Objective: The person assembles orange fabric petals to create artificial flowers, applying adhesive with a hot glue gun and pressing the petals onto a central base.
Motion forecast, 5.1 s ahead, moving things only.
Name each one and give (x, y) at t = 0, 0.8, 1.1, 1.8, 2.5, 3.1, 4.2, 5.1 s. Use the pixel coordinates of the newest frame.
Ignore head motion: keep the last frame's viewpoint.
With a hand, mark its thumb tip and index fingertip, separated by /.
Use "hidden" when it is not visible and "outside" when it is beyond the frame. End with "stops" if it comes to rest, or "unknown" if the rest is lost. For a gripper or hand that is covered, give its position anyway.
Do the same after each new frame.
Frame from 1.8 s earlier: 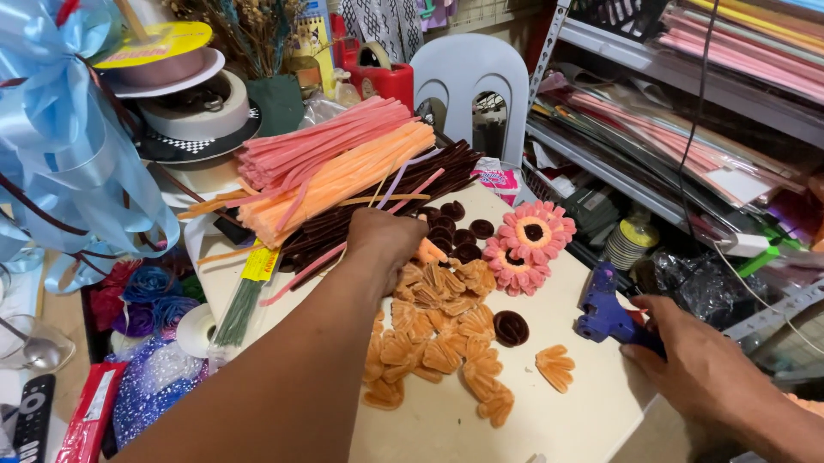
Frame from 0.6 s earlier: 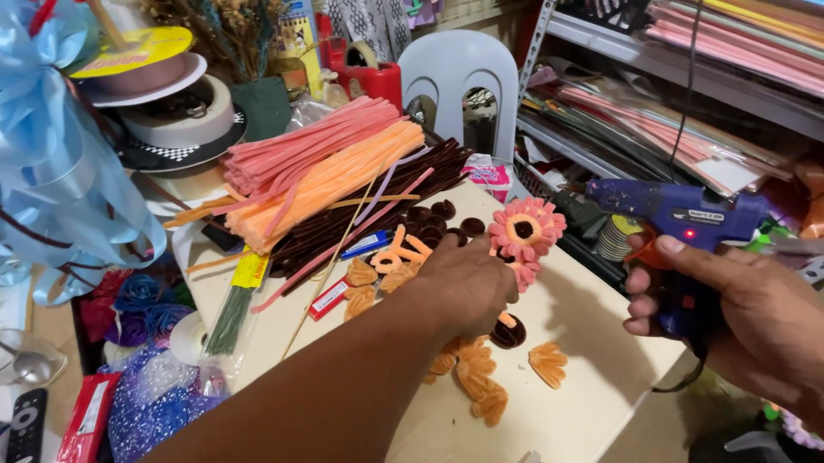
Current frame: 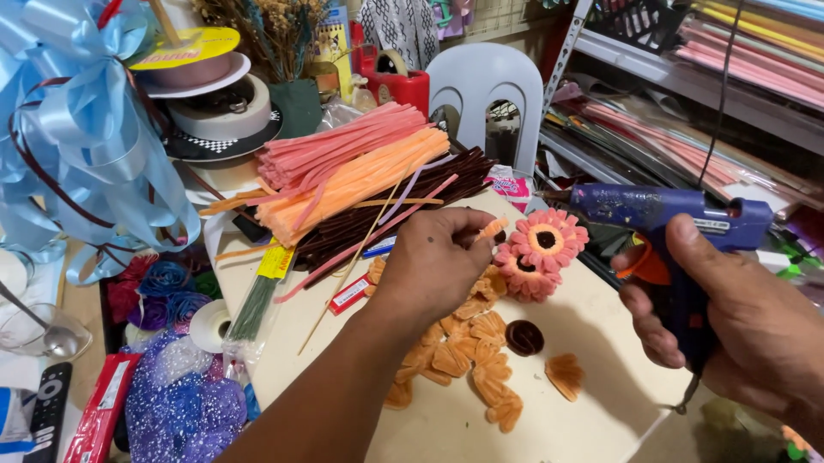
blue hot glue gun: (676, 225) (667, 212) (666, 214) (627, 329) (630, 337) (636, 350) stops
short peach pipe cleaner piece: (492, 230) (510, 201) (509, 200) (492, 224) (499, 213) (468, 219) (487, 222) (486, 227)
left hand: (488, 240)/(497, 227) (507, 214)/(510, 205) (508, 213)/(512, 204) (495, 215)/(496, 220) (496, 199)/(496, 199) (449, 191)/(458, 190) (469, 227)/(476, 237) (481, 237)/(480, 254)
right hand: (676, 214)/(618, 271) (668, 199)/(632, 278) (661, 205)/(625, 281) (628, 352)/(645, 324) (505, 239)/(500, 254) (522, 235)/(507, 241) (507, 217)/(502, 213) (489, 230)/(482, 232)

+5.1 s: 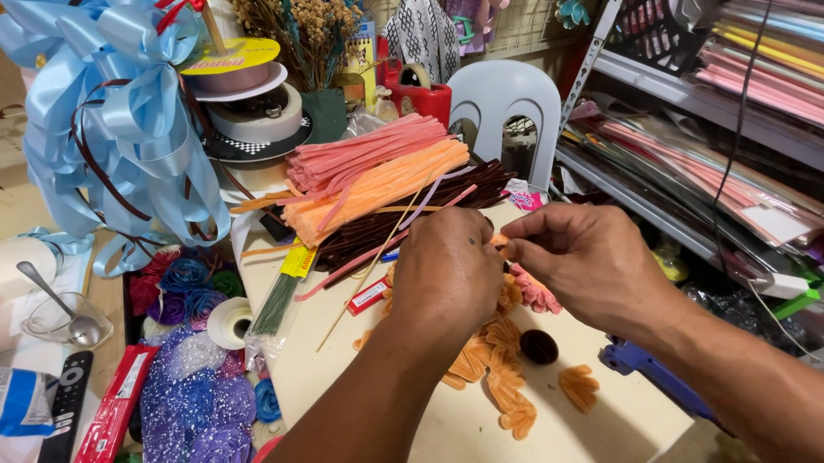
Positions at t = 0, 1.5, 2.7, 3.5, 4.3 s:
short peach pipe cleaner piece: (500, 242) (501, 261) (499, 270) (491, 254) (489, 271)
left hand: (494, 251)/(493, 267) (489, 267)/(490, 280) (482, 265)/(484, 280) (489, 244)/(487, 261) (493, 250)/(478, 275)
right hand: (502, 244)/(496, 246) (505, 263)/(502, 268) (501, 264)/(501, 266) (494, 246)/(492, 253) (495, 255)/(492, 259)

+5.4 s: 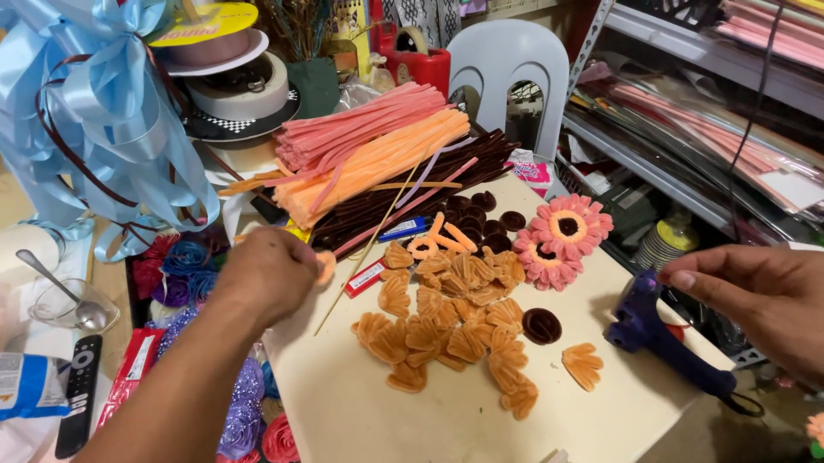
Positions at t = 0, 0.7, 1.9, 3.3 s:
short peach pipe cleaner piece: (323, 266) (491, 244) (357, 247) hidden
peach pipe cleaner ring: (422, 247) (422, 247) (422, 247) (460, 142)
left hand: (313, 268)/(320, 272) (390, 211)/(382, 232) (331, 176)/(307, 218) (473, 150)/(447, 148)
right hand: (671, 275)/(661, 272) (505, 236)/(498, 228) (512, 244)/(509, 244) (464, 154)/(470, 147)

